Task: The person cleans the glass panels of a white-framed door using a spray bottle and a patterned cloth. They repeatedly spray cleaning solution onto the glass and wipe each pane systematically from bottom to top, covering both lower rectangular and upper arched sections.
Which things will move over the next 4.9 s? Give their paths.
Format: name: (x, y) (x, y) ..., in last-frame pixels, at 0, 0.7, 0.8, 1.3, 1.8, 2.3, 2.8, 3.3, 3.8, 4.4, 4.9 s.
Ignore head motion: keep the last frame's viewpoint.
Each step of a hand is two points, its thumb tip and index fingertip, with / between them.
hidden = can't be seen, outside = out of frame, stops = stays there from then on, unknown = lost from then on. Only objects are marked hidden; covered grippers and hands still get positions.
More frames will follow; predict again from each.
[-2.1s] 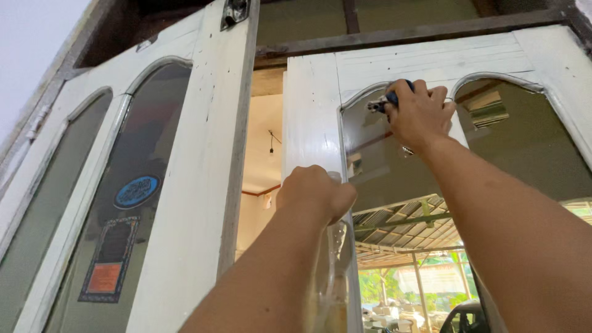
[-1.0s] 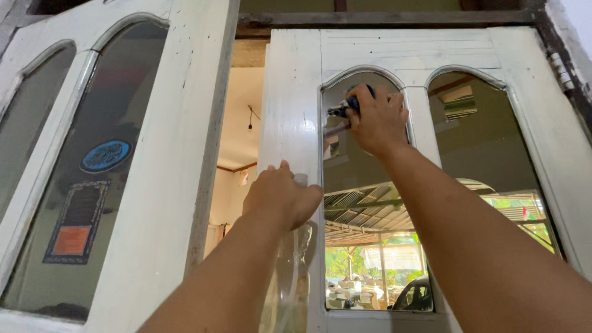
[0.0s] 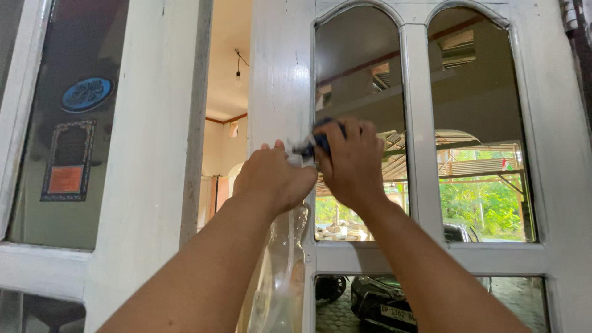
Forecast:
clear spray bottle: (282, 259) (282, 310) (294, 304) (300, 249) (316, 140) (293, 143) (311, 163) (307, 191) (308, 208) (306, 205) (300, 202)
blue and white patterned cloth: (316, 142) (333, 225) (335, 230) (376, 179) (361, 52) (335, 2) (318, 71) (326, 116) (335, 165) (332, 133) (332, 131)
white glass-paned door with metal handle: (430, 296) (430, 296) (430, 296) (430, 296) (417, 189) (427, 219) stops
left hand: (303, 171)/(283, 150) (311, 213)/(290, 202) (315, 211)/(289, 197) (331, 165)/(308, 167) (349, 65)/(321, 69) (313, 74)/(295, 82) (324, 83)/(301, 97) (334, 114)/(306, 125) (332, 130)/(305, 139) (336, 126)/(302, 131) (328, 120)/(297, 127)
right hand: (319, 152)/(320, 134) (326, 253)/(323, 227) (330, 261)/(324, 236) (373, 192)/(375, 176) (362, 64)/(371, 47) (339, 13)/outside (317, 91)/(319, 74) (321, 132)/(322, 109) (332, 172)/(332, 154) (323, 162)/(320, 140) (317, 163)/(312, 140)

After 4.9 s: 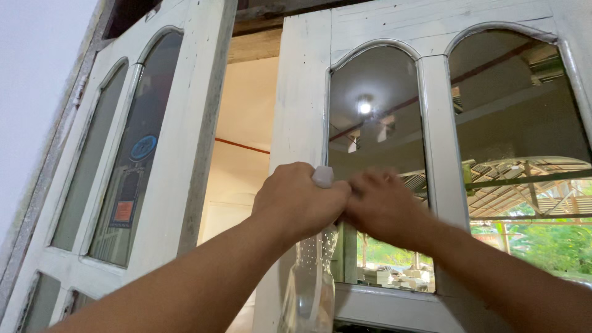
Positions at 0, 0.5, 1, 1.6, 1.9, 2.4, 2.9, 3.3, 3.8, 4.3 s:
clear spray bottle: (312, 270) (316, 251) (303, 201) (310, 235) outside outside hidden hidden hidden hidden
blue and white patterned cloth: (359, 187) (359, 185) (346, 174) (335, 209) (378, 231) outside outside hidden hidden hidden
white glass-paned door with metal handle: (458, 314) (458, 314) (458, 314) (458, 314) (458, 314) (458, 314) outside hidden hidden hidden
left hand: (336, 185)/(312, 189) (342, 172)/(317, 177) (340, 123)/(310, 129) (342, 150)/(315, 155) (349, 245)/(330, 259) outside outside unknown
right hand: (344, 221)/(339, 196) (355, 212)/(348, 190) (350, 182)/(354, 161) (338, 228)/(341, 205) (373, 254)/(375, 229) outside outside unknown

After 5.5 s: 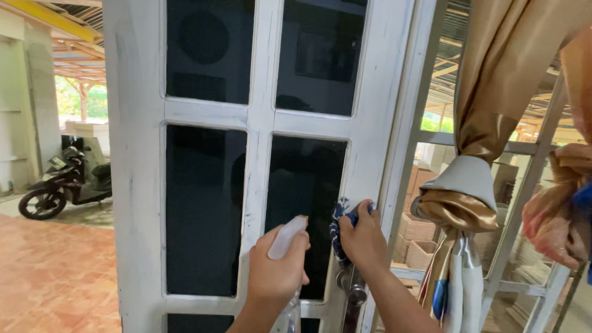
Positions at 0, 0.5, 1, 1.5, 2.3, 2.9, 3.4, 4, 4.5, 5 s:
clear spray bottle: (290, 301) (275, 316) outside (61, 331) (116, 231) (75, 233) (57, 241) (59, 236) (83, 237) (79, 247)
blue and white patterned cloth: (342, 231) (348, 233) (267, 231) (185, 168) (175, 181) (139, 108) (121, 150) (173, 120) (181, 127) (182, 116)
white glass-paned door with metal handle: (256, 203) (256, 205) (196, 184) stops
left hand: (303, 232)/(307, 236) (289, 243)/(291, 256) (157, 249)/(165, 264) (109, 244)/(118, 243) (135, 169)/(140, 158) (96, 165)/(105, 156) (82, 167)/(92, 158) (83, 157)/(93, 150) (106, 167)/(116, 158) (102, 182)/(117, 177)
right hand: (345, 217)/(368, 200) (350, 217)/(364, 199) (266, 213)/(280, 203) (184, 194)/(182, 175) (188, 188)/(183, 184) (141, 124)/(147, 107) (132, 159)/(134, 148) (174, 128)/(184, 121) (186, 135)/(192, 132) (186, 127)/(193, 121)

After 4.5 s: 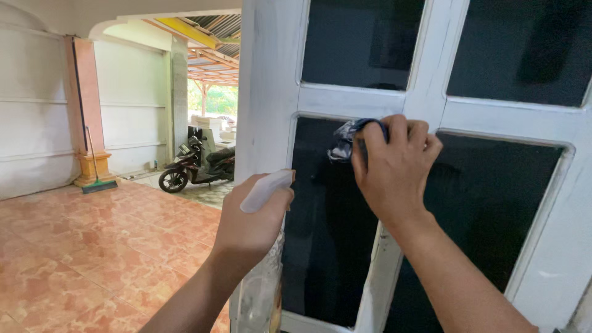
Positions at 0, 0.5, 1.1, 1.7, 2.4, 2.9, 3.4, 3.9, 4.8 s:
clear spray bottle: (261, 273) (254, 281) (244, 285) (238, 285) (235, 285) (243, 258) (233, 261) (251, 262) (248, 275)
blue and white patterned cloth: (352, 139) (350, 125) (322, 132) (303, 146) (281, 179) (285, 138) (362, 126) (342, 126) (323, 127)
left hand: (285, 189)/(290, 177) (277, 205)/(285, 197) (263, 205)/(277, 195) (256, 204)/(265, 200) (253, 205)/(262, 195) (260, 178)/(270, 171) (254, 179)/(264, 170) (271, 179)/(282, 172) (267, 198)/(273, 201)
right hand: (357, 150)/(365, 146) (353, 138)/(363, 131) (321, 136)/(338, 118) (300, 165)/(310, 148) (290, 202)/(293, 177) (288, 148)/(297, 126) (361, 131)/(379, 119) (345, 135)/(354, 115) (323, 144)/(333, 128)

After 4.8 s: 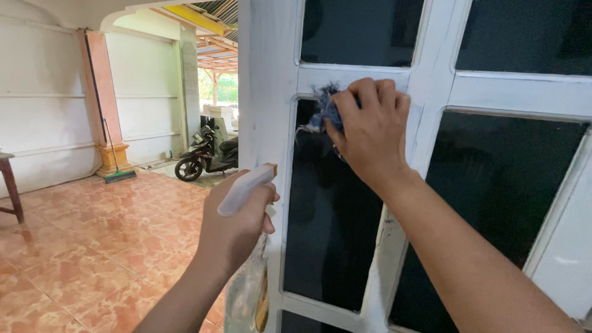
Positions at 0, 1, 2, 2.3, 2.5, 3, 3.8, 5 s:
clear spray bottle: (250, 268) (259, 279) (263, 292) (263, 296) (274, 309) (339, 318) (405, 277) outside
blue and white patterned cloth: (326, 111) (317, 234) (324, 186) (326, 171) (326, 219) (476, 143) (405, 278) (469, 170)
left hand: (268, 188)/(275, 190) (277, 202)/(287, 187) (279, 215)/(287, 208) (289, 215)/(298, 206) (297, 222)/(305, 219) (363, 237)/(368, 239) (431, 191)/(428, 198) (418, 231)/(418, 226)
right hand: (327, 130)/(336, 112) (324, 240)/(321, 220) (291, 302)/(286, 285) (338, 196)/(341, 170) (335, 241)/(339, 218) (479, 153)/(498, 133) (408, 290)/(407, 269) (473, 186)/(487, 162)

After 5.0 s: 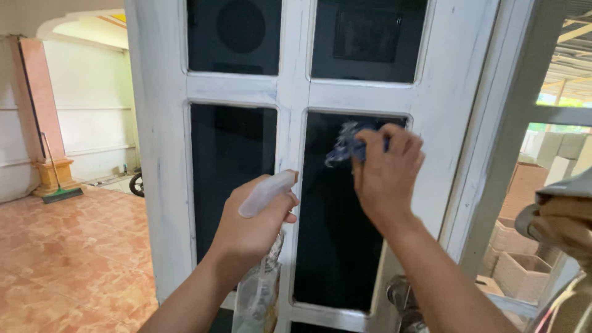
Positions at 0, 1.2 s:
clear spray bottle: (259, 276) (267, 311)
blue and white patterned cloth: (352, 145) (337, 145)
left hand: (288, 190)/(298, 189) (284, 250)/(285, 242)
right hand: (357, 158)/(362, 138) (339, 157)/(349, 141)

